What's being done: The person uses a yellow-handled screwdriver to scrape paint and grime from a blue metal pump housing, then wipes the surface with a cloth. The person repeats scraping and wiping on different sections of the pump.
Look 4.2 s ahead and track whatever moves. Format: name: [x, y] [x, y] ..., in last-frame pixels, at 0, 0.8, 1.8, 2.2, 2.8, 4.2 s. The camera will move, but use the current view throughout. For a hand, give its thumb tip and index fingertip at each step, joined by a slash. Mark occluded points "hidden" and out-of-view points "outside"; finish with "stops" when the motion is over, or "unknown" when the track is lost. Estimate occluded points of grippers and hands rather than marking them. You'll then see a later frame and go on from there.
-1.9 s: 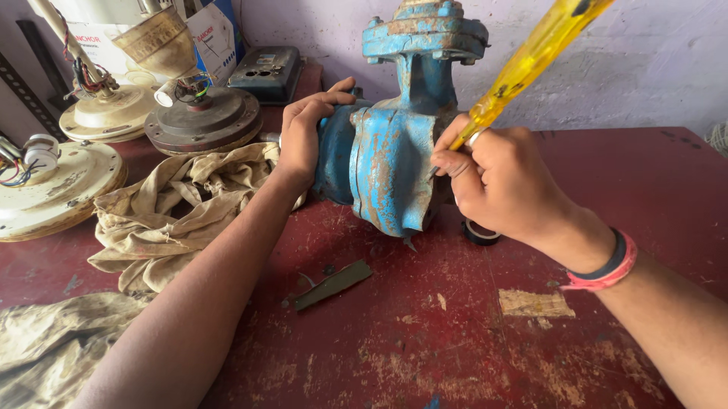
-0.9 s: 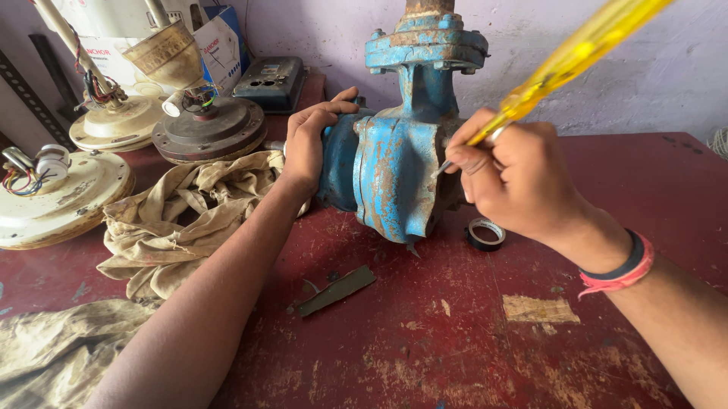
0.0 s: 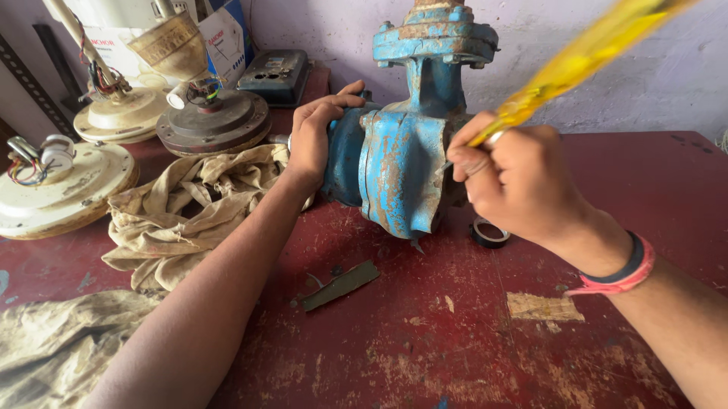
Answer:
yellow-handled screwdriver: [532, 97] [498, 99] [523, 99] [528, 105] [516, 101] [525, 123]
right hand: [451, 144]/[451, 157] [451, 159]/[449, 171] [456, 154]/[450, 163] [450, 148]/[449, 160] [450, 149]/[446, 160] [442, 158]/[444, 167]

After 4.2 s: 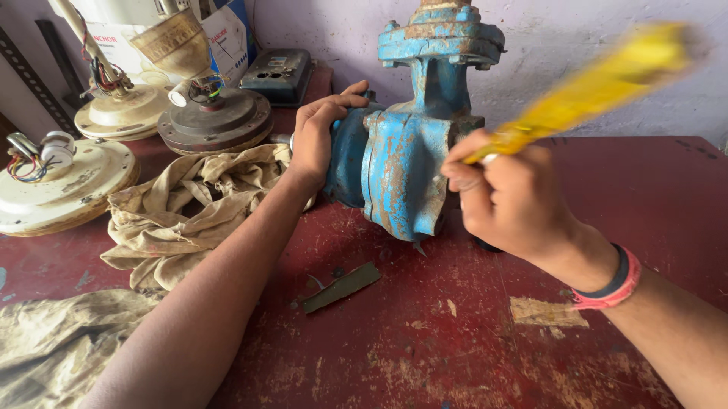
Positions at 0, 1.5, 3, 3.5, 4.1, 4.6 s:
yellow-handled screwdriver: [532, 125] [506, 113] [520, 110] [499, 106] [509, 112] [521, 112]

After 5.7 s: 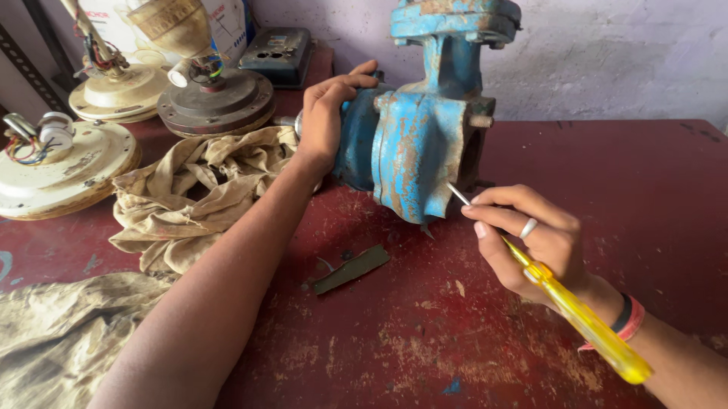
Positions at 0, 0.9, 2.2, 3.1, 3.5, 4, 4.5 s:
yellow-handled screwdriver: [543, 277] [562, 255] [567, 270] [549, 265] [555, 267] [544, 265] [615, 180]
left hand: [347, 92]/[375, 85] [347, 94]/[376, 87] [347, 92]/[377, 85] [348, 92]/[376, 86] [348, 95]/[377, 86] [347, 91]/[375, 84] [359, 64]/[376, 63]
right hand: [484, 218]/[472, 208] [492, 207]/[483, 202] [488, 212]/[479, 214] [485, 205]/[480, 199] [489, 210]/[486, 203] [487, 202]/[489, 198] [540, 168]/[543, 192]

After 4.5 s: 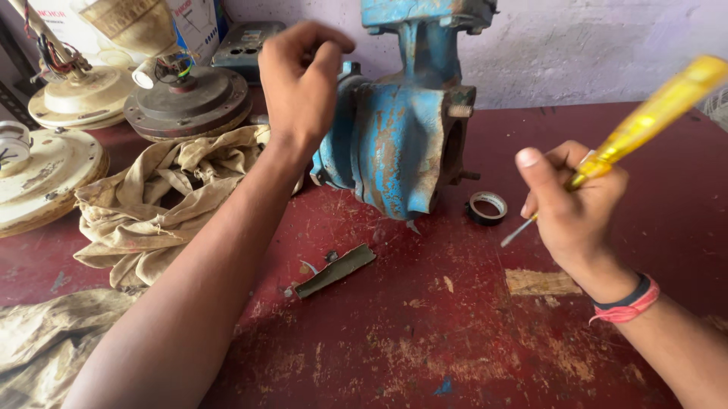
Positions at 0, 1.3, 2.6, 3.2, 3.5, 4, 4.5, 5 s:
yellow-handled screwdriver: [603, 160] [410, 27] [408, 46] [417, 53] [409, 44] [423, 43] [426, 54] [431, 54]
left hand: [330, 50]/[348, 49] [421, 62]/[419, 26] [434, 79]/[423, 40] [431, 103]/[421, 69] [433, 83]/[424, 46] [443, 79]/[424, 33] [445, 94]/[431, 54] [449, 99]/[434, 63]
right hand: [525, 152]/[529, 177] [473, 207]/[474, 211] [460, 218]/[463, 222] [457, 219]/[460, 223] stops

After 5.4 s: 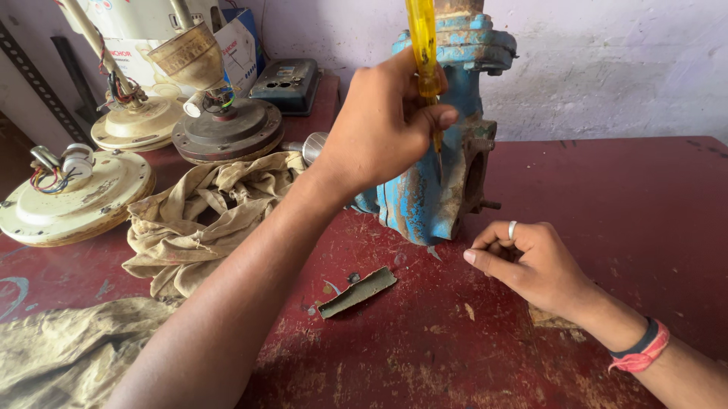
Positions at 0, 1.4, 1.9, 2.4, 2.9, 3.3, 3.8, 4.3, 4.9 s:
yellow-handled screwdriver: [428, 82] [566, 322] [553, 285] [547, 290] [543, 281] [566, 284] [551, 289] [569, 261] [566, 286]
left hand: [448, 116]/[432, 91] [439, 117]/[435, 82] [421, 118]/[432, 90] [419, 116]/[432, 88] stops
right hand: [469, 257]/[473, 259] [482, 236]/[477, 231] [463, 221]/[467, 219] [462, 218]/[467, 214] [459, 215]/[461, 210] [464, 217]/[465, 214] [458, 219]/[459, 219] [458, 213]/[465, 218] [461, 218]/[465, 220]

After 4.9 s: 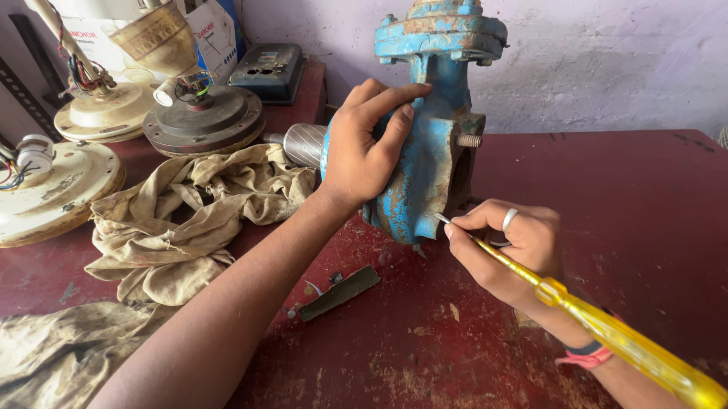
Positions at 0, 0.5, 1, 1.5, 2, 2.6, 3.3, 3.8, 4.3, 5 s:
yellow-handled screwdriver: [556, 295] [556, 300] [539, 297] [535, 295] [542, 301] [538, 292] [558, 286] [550, 293] [539, 303] [540, 308]
right hand: [450, 222]/[454, 223] [446, 226]/[452, 230] [443, 226]/[449, 227] [444, 219]/[452, 224] [444, 218]/[452, 223] [448, 216]/[455, 221] [449, 214]/[454, 219] [442, 220]/[447, 227] [435, 230]/[442, 234] [435, 226]/[448, 236]

